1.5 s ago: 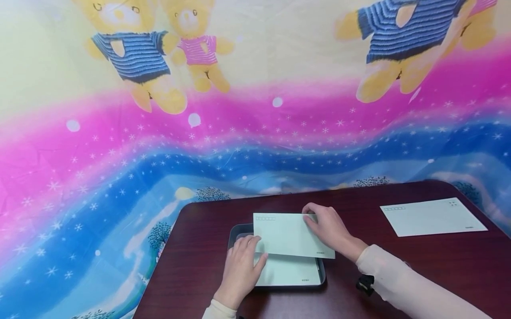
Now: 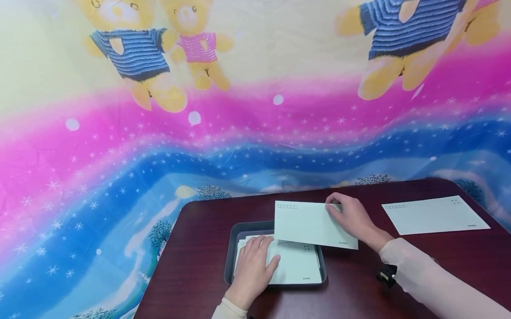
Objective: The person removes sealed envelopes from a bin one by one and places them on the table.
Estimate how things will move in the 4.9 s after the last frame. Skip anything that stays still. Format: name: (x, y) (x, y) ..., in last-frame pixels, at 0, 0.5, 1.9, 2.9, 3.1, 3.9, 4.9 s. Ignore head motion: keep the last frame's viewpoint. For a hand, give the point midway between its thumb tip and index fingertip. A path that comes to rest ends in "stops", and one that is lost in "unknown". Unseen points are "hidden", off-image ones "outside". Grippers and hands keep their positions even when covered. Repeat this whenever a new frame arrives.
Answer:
pale green envelope: (315, 224) (326, 221) (355, 212) (357, 224) (356, 226) (351, 225) (348, 221)
left hand: (278, 247) (279, 248) (290, 249) (291, 249) unknown
right hand: (329, 206) (341, 203) (373, 194) (373, 208) (370, 210) (356, 222) (352, 218)

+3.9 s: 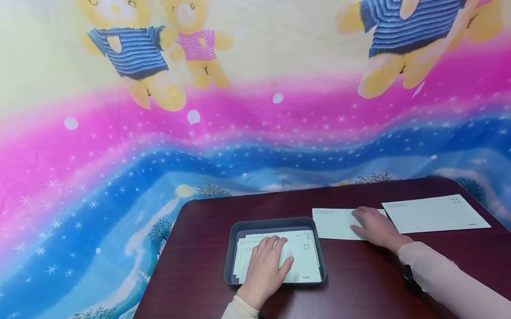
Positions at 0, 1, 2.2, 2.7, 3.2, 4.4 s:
left hand: (292, 249) (290, 249) (281, 246) (277, 248) (272, 250) (262, 249)
right hand: (356, 221) (352, 217) (324, 220) (315, 228) (306, 238) (294, 253)

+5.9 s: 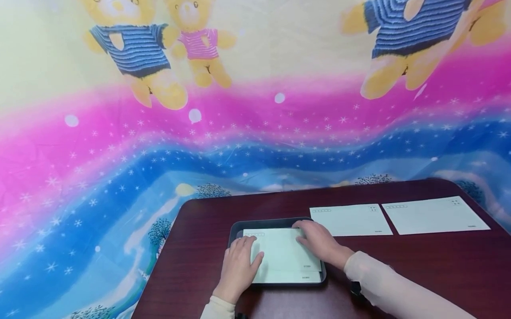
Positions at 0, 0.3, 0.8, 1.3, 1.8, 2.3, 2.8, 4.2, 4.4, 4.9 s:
pale green envelope: (282, 251) (281, 247) (281, 243) (285, 238) (291, 237) (300, 236) (312, 236) (348, 238) (353, 238) (367, 239)
left hand: (261, 246) (261, 245) (260, 244) (259, 244) (261, 245) (266, 246) (271, 247) (289, 254) (291, 253) (295, 253)
right hand: (297, 235) (297, 231) (296, 227) (300, 224) (309, 223) (319, 221) (331, 222) (369, 224) (374, 223) (390, 224)

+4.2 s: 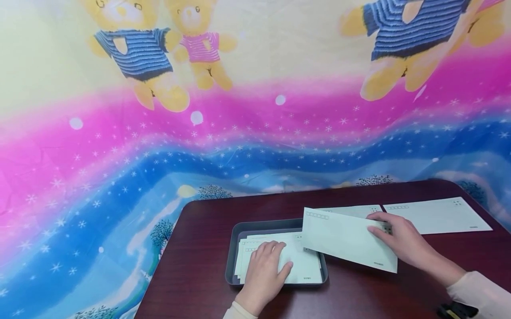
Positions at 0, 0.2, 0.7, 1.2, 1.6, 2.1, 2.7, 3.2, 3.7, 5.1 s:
pale green envelope: (349, 238) (354, 239) (367, 239) (378, 242) (389, 247) (396, 247) (409, 245) (417, 244) (424, 243) (445, 235)
left hand: (290, 254) (292, 254) (296, 254) (299, 255) (305, 257) (314, 259) (320, 260) (324, 261) (328, 263) (342, 269)
right hand: (370, 224) (375, 224) (391, 224) (401, 228) (408, 232) (419, 232) (429, 230) (436, 228) (443, 227) (467, 220)

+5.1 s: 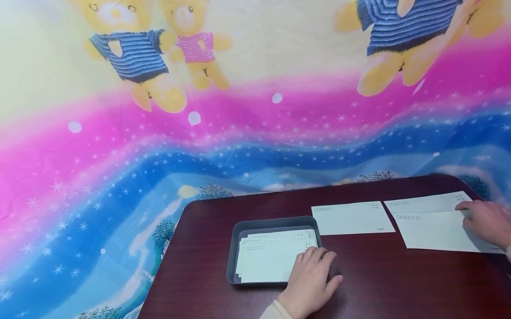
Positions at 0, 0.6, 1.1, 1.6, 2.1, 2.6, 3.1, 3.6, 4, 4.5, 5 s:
left hand: (341, 267) (341, 267) (340, 266) (340, 264) (343, 259) (340, 255) (335, 252) (331, 251) (324, 250) (316, 250) (308, 250)
right hand: (470, 215) (467, 212) (463, 212) (450, 211) (438, 212) (421, 211) (404, 211) (390, 215) (380, 219) (372, 226) (365, 232)

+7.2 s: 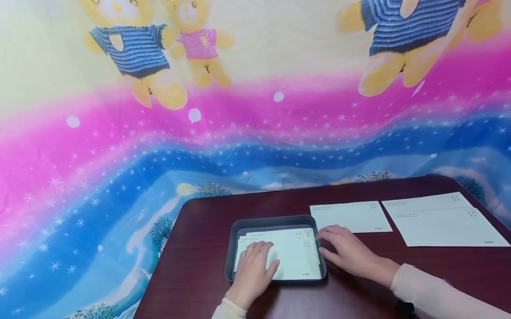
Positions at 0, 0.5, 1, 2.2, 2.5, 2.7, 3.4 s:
left hand: (278, 253) (272, 252) (268, 250) stops
right hand: (320, 246) (308, 254) (300, 251) (292, 249) (291, 243) (292, 243) (292, 236)

